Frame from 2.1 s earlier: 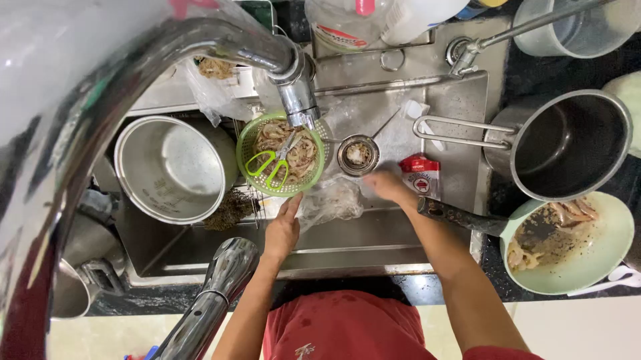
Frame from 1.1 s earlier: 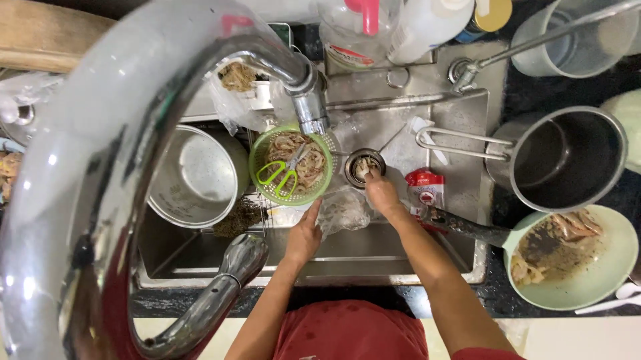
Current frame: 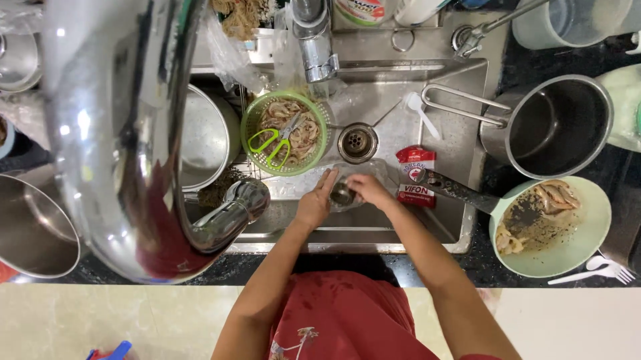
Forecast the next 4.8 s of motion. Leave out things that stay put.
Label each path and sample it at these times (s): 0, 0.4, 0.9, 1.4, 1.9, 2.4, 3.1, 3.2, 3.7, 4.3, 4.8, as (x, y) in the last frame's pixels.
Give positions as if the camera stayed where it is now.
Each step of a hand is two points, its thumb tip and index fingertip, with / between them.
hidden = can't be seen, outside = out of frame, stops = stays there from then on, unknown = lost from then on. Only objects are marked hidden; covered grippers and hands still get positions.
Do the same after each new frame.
round metal sink strainer: (343, 193) (347, 187) (344, 197) (346, 196) (351, 188) (363, 190) (360, 145) stops
clear plastic bag with food scraps: (359, 182) (358, 182) (351, 180) (348, 188) (345, 194) (344, 193) (349, 187) (348, 187) (351, 191) (355, 184) (355, 182)
left hand: (324, 201)/(334, 169) (327, 205)/(325, 168) (328, 210)/(322, 171) (324, 207)/(324, 176) (322, 208)/(323, 176) (322, 209)/(322, 176) (330, 214)/(342, 192) (330, 215)/(342, 193) (326, 208)/(331, 181) stops
right hand: (350, 185)/(345, 184) (358, 175)/(353, 174) (353, 183)/(355, 190) (348, 174)/(350, 181) (358, 170)/(354, 175) (371, 175)/(365, 179) (365, 160)/(364, 155) (366, 163)/(362, 155) (372, 185)/(386, 172) (375, 139)/(379, 132) (383, 135)/(380, 129)

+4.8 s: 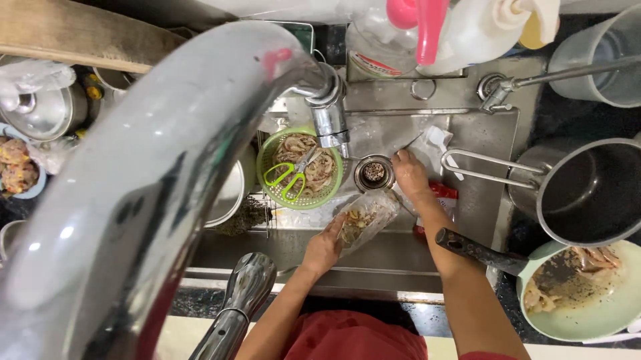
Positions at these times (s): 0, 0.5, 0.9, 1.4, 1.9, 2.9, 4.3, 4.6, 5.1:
clear plastic bag with food scraps: (366, 217) (367, 219) (363, 223) (362, 222) (362, 225) (361, 219) (385, 234) (389, 231) (382, 223)
left hand: (338, 242)/(341, 212) (339, 245)/(341, 213) (338, 238)/(338, 210) (328, 236)/(334, 209) (330, 238)/(337, 213) (331, 239)/(336, 212) (344, 255)/(354, 234) (340, 242)/(352, 223) (348, 217)/(349, 205)
right hand: (399, 164)/(396, 158) (408, 166)/(404, 159) (389, 190)/(389, 187) (402, 233)/(386, 223) (373, 247)/(373, 244) (357, 228)/(358, 225) (435, 258)/(440, 241) (439, 257)/(440, 242) (410, 236)/(419, 217)

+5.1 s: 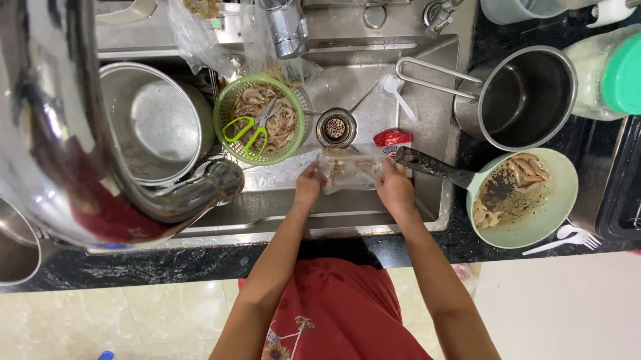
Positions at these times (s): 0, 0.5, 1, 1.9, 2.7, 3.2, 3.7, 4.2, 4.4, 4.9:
clear plastic bag with food scraps: (352, 170) (361, 168) (364, 168) (366, 162) (380, 163) (380, 163) (380, 163) (380, 163) (380, 163) (375, 159)
left hand: (319, 173)/(318, 162) (332, 172)/(334, 174) (328, 166)/(327, 153) (343, 187)/(355, 172) (258, 200)/(259, 187) (242, 189)/(260, 169) (269, 159)/(303, 151) (328, 151)/(358, 150) (321, 155)/(350, 151) (280, 168)/(274, 149)
right hand: (379, 177)/(386, 157) (393, 170)/(397, 162) (393, 176)/(397, 161) (382, 172)/(378, 162) (312, 180)/(313, 177) (318, 196)/(314, 196) (352, 198)/(349, 194) (350, 179)/(347, 175) (360, 177)/(360, 176) (389, 169)/(390, 158)

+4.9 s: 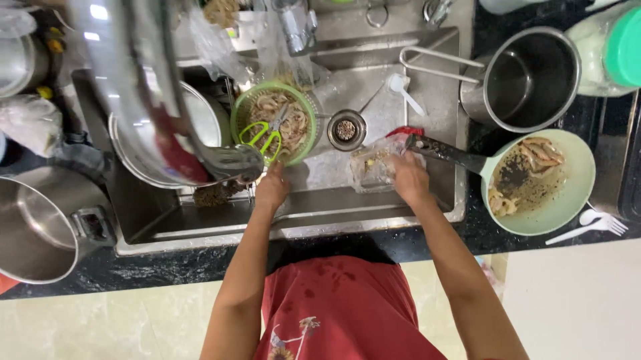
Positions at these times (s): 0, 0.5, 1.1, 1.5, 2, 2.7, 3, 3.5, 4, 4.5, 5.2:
white plastic spoon: (405, 93) (405, 93) (405, 93) (405, 93) (405, 93) (405, 93) (405, 93) (370, 118) (336, 142) (302, 167) hidden
left hand: (287, 177)/(281, 160) (146, 125)/(158, 99) (281, 71)/(291, 76) (309, 145)/(310, 142) (293, 137)/(298, 132) (304, 148)/(309, 136) (302, 142)/(315, 139) (331, 135)/(334, 141) (286, 135)/(294, 143) (299, 138)/(309, 142) (289, 152)/(294, 149)
right hand: (392, 174)/(393, 164) (351, 122)/(343, 123) (338, 130)/(321, 129) (304, 141)/(296, 142) (283, 150)/(288, 142) (265, 80)/(267, 56) (353, 83)/(354, 73) (382, 108)/(386, 86) (309, 159)/(313, 159) (307, 158)/(317, 152) (357, 129)/(364, 130)

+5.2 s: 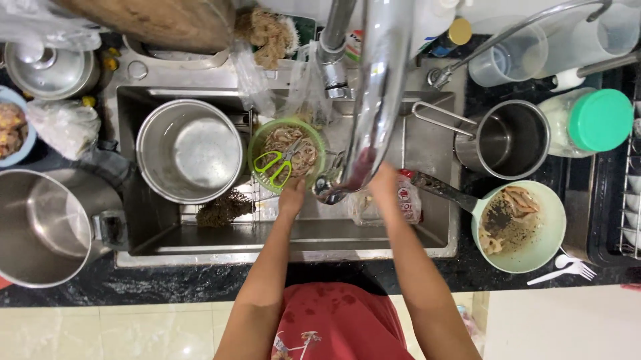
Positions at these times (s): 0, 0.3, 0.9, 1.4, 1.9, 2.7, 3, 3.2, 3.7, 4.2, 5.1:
green plastic colander with food: (286, 154) (297, 170) stops
green-handled scissors: (278, 164) (293, 179) (287, 184) stops
white plastic spoon: hidden hidden (312, 190) (355, 106) (361, 124) (341, 73) (358, 132) (341, 210) (344, 196) (367, 209) (557, 265)
small clear plastic cup: hidden hidden (311, 175) (316, 196) (319, 187) (313, 188) (302, 183) (270, 173) (184, 150) (207, 141) (461, 301)
chrome faucet lever: (346, 93) (346, 93) (346, 93) (350, 96) (348, 102) (346, 91) (368, 74) (368, 74) (368, 74) hidden hidden
left hand: (298, 178)/(302, 177) (315, 204)/(310, 203) (306, 181)/(312, 176) (315, 178)/(329, 181) (322, 181)/(333, 177) (305, 176)/(324, 176) (309, 181)/(308, 163) (320, 196)/(313, 157) (197, 161)/(171, 141) (210, 155)/(188, 134) (398, 279)/(430, 248)
right hand: (364, 165)/(369, 167) (345, 169)/(349, 161) (321, 195)/(324, 186) (336, 113)/(355, 82) (352, 126)/(350, 116) (329, 85)/(333, 67) (349, 151)/(349, 149) (335, 185)/(335, 183) (338, 198)/(339, 202) (367, 222)/(364, 213) (436, 297)/(454, 272)

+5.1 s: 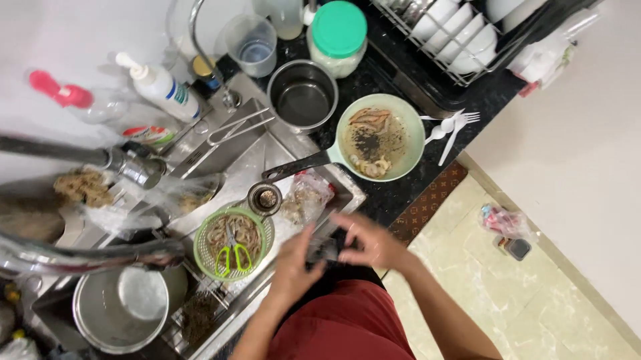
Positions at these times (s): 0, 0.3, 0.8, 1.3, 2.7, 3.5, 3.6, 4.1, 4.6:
clear plastic bag with food scraps: (304, 200) (304, 200) (304, 200) (304, 200) (304, 200) (314, 213) (321, 210) (305, 217) (290, 239)
green plastic colander with food: (231, 243) (231, 243) (231, 243) (231, 243) (231, 243) (246, 265) (250, 264) (245, 266) (249, 260)
green-handled scissors: (233, 253) (233, 253) (233, 253) (233, 253) (233, 253) (256, 271) stops
small clear plastic cup: (327, 247) (398, 194) (508, 101) (491, 102) hidden hidden hidden hidden hidden
pale green frying pan: (379, 137) (379, 137) (379, 137) (379, 137) (395, 146) (401, 155) stops
left hand: (318, 261)/(307, 222) (368, 232)/(364, 187) (281, 242)/(273, 225) (283, 198)/(275, 187) (274, 221)/(273, 213) (249, 285)/(248, 281) (251, 283)/(250, 279) (245, 283)/(241, 278) (261, 279)/(252, 282)
right hand: (347, 250)/(340, 221) (408, 204)/(408, 184) (502, 106)/(520, 94) (413, 181)/(405, 183) (320, 144)/(312, 148) (312, 222)/(312, 224) (315, 231)/(314, 233) (294, 244)/(283, 239) (274, 266)/(279, 260)

